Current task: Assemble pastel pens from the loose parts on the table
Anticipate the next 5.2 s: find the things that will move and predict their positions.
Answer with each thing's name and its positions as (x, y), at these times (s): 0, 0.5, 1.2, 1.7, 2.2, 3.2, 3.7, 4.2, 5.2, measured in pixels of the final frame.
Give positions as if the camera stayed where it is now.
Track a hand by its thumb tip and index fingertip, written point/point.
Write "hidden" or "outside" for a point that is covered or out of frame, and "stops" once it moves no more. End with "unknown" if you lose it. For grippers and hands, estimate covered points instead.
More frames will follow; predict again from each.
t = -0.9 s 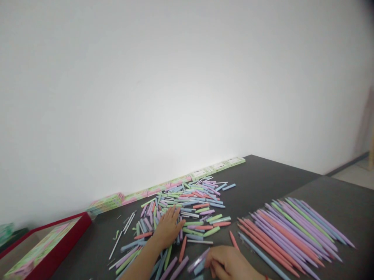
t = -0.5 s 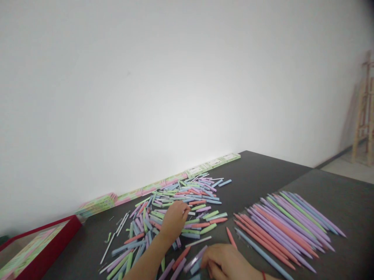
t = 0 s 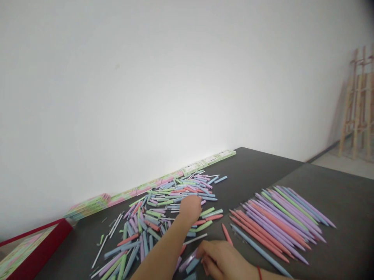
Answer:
left hand: (204, 207)/(200, 204) (195, 200)/(193, 203) (190, 272)/(190, 269) (194, 279)/(195, 277) (193, 266)/(192, 271) (192, 272)/(193, 274) (181, 279)/(190, 276) outside outside
right hand: (209, 263)/(198, 265) (207, 258)/(198, 263) (202, 245)/(201, 251) (203, 248)/(197, 254) (202, 252)/(202, 260) (202, 259)/(201, 266) (204, 262)/(202, 269) (204, 270)/(197, 278) (212, 272)/(207, 279)

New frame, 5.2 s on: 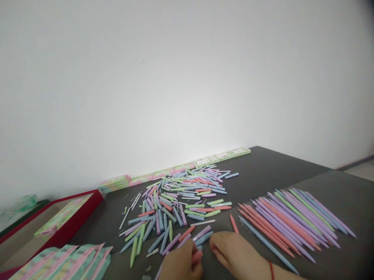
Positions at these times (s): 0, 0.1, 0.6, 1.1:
coral pink pen barrel: (196, 257) (189, 249) (187, 254) (187, 256)
left hand: (193, 258)/(195, 260) (193, 250)/(190, 255) (188, 259)/(188, 259) (183, 264)/(186, 265)

